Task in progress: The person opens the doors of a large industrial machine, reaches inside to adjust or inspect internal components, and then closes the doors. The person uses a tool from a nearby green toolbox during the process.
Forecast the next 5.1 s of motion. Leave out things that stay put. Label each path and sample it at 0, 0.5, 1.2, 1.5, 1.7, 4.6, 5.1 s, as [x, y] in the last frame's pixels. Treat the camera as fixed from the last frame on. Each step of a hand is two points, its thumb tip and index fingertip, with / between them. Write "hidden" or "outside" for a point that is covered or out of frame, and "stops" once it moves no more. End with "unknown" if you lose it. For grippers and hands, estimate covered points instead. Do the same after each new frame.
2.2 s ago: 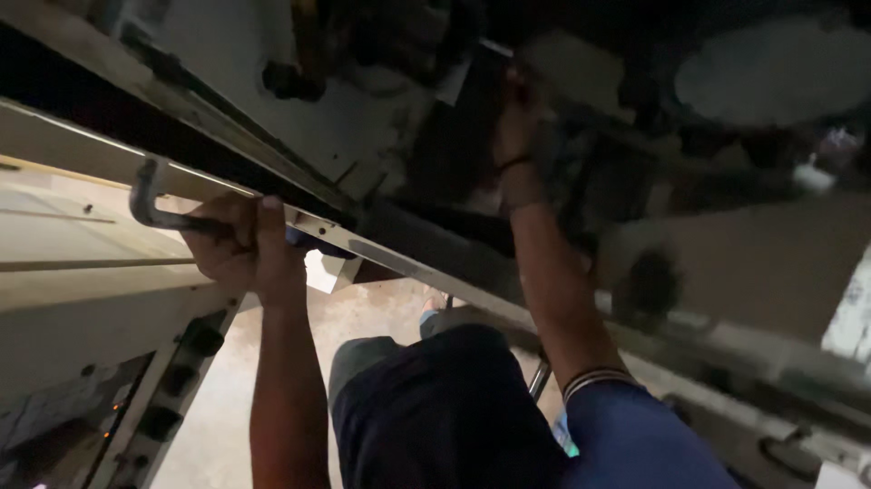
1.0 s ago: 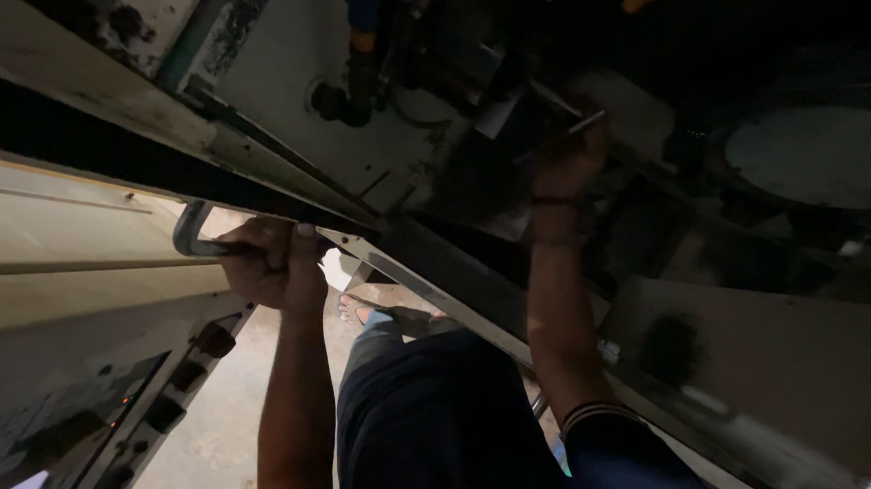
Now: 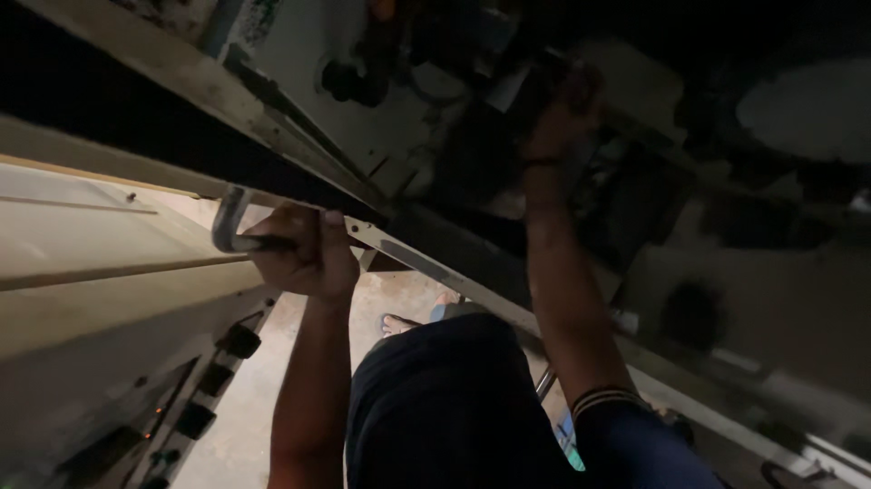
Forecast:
cream sliding machine door with windows and long handle: [136, 166] [160, 108] [202, 191] [304, 279] [298, 298] hidden hidden
shiny machined metal rod: hidden hidden hidden [558, 188] hidden outside hidden
dark steel rod blank: [561, 57] [573, 83] [596, 132] [596, 132] [596, 132] hidden hidden
left hand: [332, 209]/[300, 222] [347, 193]/[301, 189] [352, 234]/[313, 244] [358, 291]/[331, 291] [356, 311]/[328, 305] unknown
right hand: [609, 92]/[605, 83] [568, 84]/[579, 56] [642, 112]/[659, 86] [608, 143]/[616, 112] [504, 236]/[494, 213] outside outside

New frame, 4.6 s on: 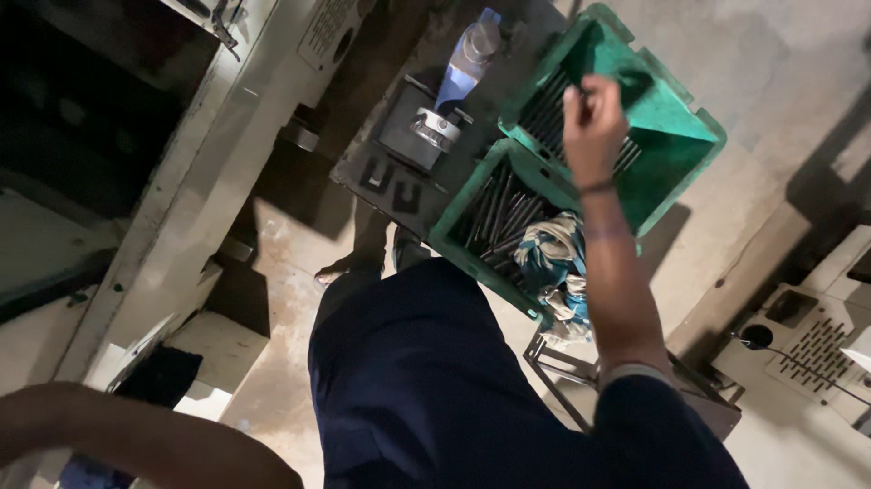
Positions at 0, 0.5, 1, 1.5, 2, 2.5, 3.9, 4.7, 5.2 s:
cream sliding machine door with torn sticker: [197, 14] [197, 14] outside outside outside outside outside outside outside
dark steel rod blank: hidden hidden hidden [515, 228] [523, 235] [522, 232] [355, 247] outside hidden
shiny machined metal rod: hidden hidden hidden hidden hidden [101, 128] [225, 221] outside outside
right hand: [567, 103]/[581, 96] [488, 221]/[503, 198] [514, 237]/[524, 226] [499, 237]/[515, 239] [495, 244]/[538, 229] [503, 237]/[523, 237] [386, 239]/[386, 239] [77, 127]/[57, 87] [81, 44]/[66, 2]

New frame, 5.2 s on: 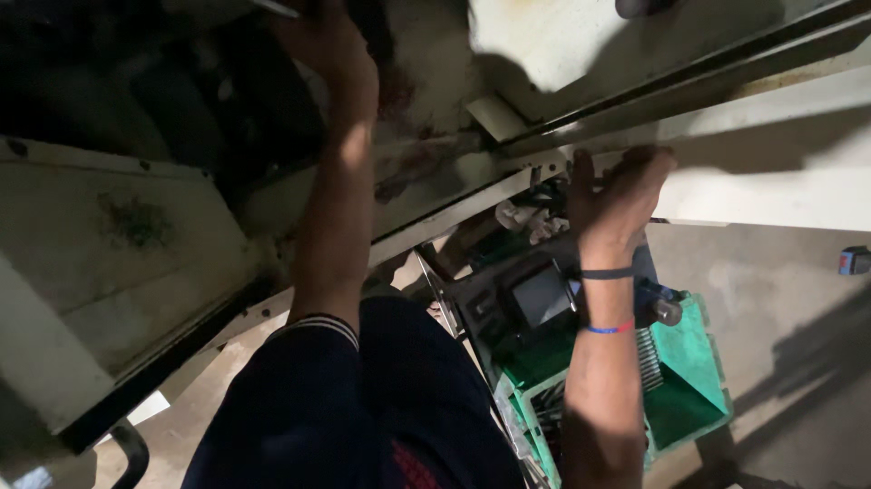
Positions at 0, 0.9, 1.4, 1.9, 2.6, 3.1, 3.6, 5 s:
cream sliding machine door with torn sticker: [735, 115] [729, 123] [722, 131] [689, 98] [731, 45] [718, 24] [662, 48] [478, 155]
shiny machined metal rod: [276, 8] hidden hidden hidden hidden hidden [301, 311] outside
left hand: outside/[326, 6] outside/[366, 14] outside/[370, 18] outside/[382, 18] outside/[386, 26] outside/[402, 31] [326, 297]/[326, 301] outside
right hand: [581, 155]/[627, 154] [571, 161]/[623, 156] [576, 163]/[627, 154] [560, 154]/[640, 114] [561, 127]/[629, 105] [560, 105]/[619, 74] [562, 90]/[610, 64] [280, 248]/[321, 223]

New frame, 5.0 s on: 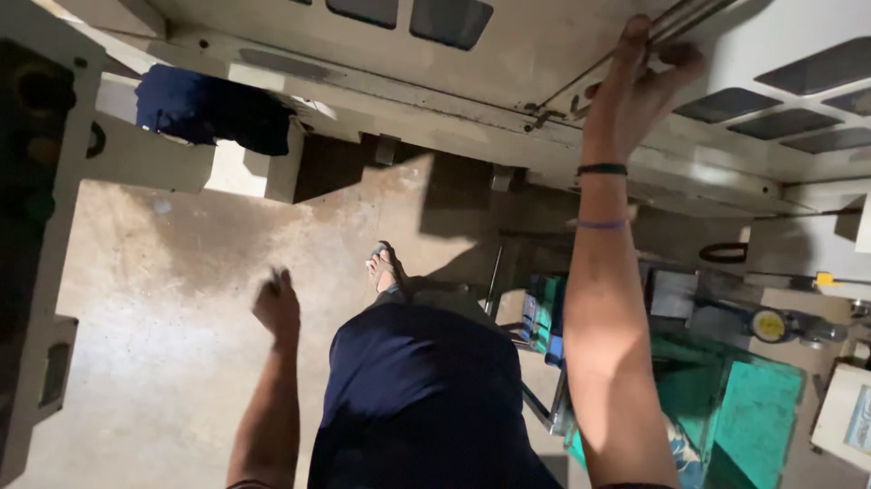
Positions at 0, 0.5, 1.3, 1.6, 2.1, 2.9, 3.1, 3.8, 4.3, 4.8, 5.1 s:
cream sliding machine door with torn sticker: [776, 82] [795, 81] [637, 63] stops
shiny machined metal rod: [276, 280] [345, 259] [370, 266] [529, 286] [742, 405] [706, 364] [707, 364] hidden hidden hidden hidden
dark steel rod blank: hidden hidden hidden hidden hidden hidden hidden hidden [659, 370] [658, 393] [707, 420]
left hand: [285, 268]/[284, 290] [351, 262]/[347, 263] [371, 271]/[364, 265] [521, 288]/[540, 272] [583, 333]/[608, 312] [398, 292]/[388, 278] [401, 301]/[391, 286] [408, 288]/[401, 273] [398, 294]/[391, 279] [388, 294]/[381, 282] [385, 297]/[376, 286]
right hand: [642, 42]/[663, 49] [645, 43]/[672, 40] [556, 272]/[569, 260] [532, 301]/[537, 288] [736, 406]/[750, 411] [711, 357]/[726, 363] [704, 359]/[720, 365] [705, 387]/[717, 385] [643, 410]/[651, 371] [649, 399]/[657, 383] [683, 395]/[695, 387]

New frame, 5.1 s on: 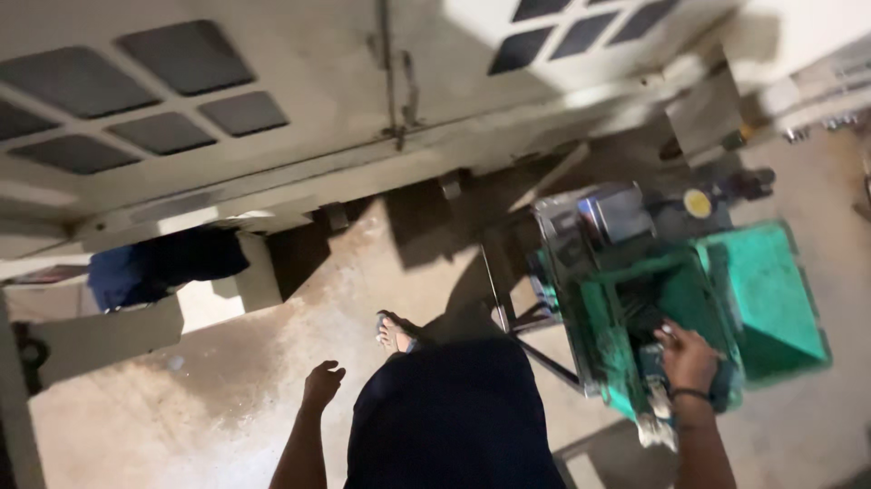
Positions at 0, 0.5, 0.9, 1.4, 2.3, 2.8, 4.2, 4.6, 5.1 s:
cream sliding machine door with windows and long handle: [191, 88] [191, 88] [191, 88] [191, 88] [77, 8] outside outside outside [101, 26]
cream sliding machine door with torn sticker: [558, 48] [558, 48] [558, 48] [558, 48] outside outside outside outside outside
dark steel rod blank: [687, 344] [736, 327] [535, 275] [543, 252] [430, 115] [406, 96] [399, 102] [403, 116] [404, 124]
left hand: [353, 362]/[344, 354] [363, 343]/[352, 332] [489, 294]/[486, 274] [505, 278]/[510, 250] [398, 68]/[370, 32] [394, 66]/[359, 22] [370, 99]/[330, 43] [371, 110]/[335, 52] [371, 113]/[333, 59]
right hand: [656, 330]/[663, 317] [719, 323]/[731, 312] [570, 266]/[567, 246] [543, 246]/[524, 241] [414, 112]/[400, 85] [384, 88]/[376, 65] [385, 101]/[379, 73] [380, 108]/[372, 83] [378, 115]/[369, 88]

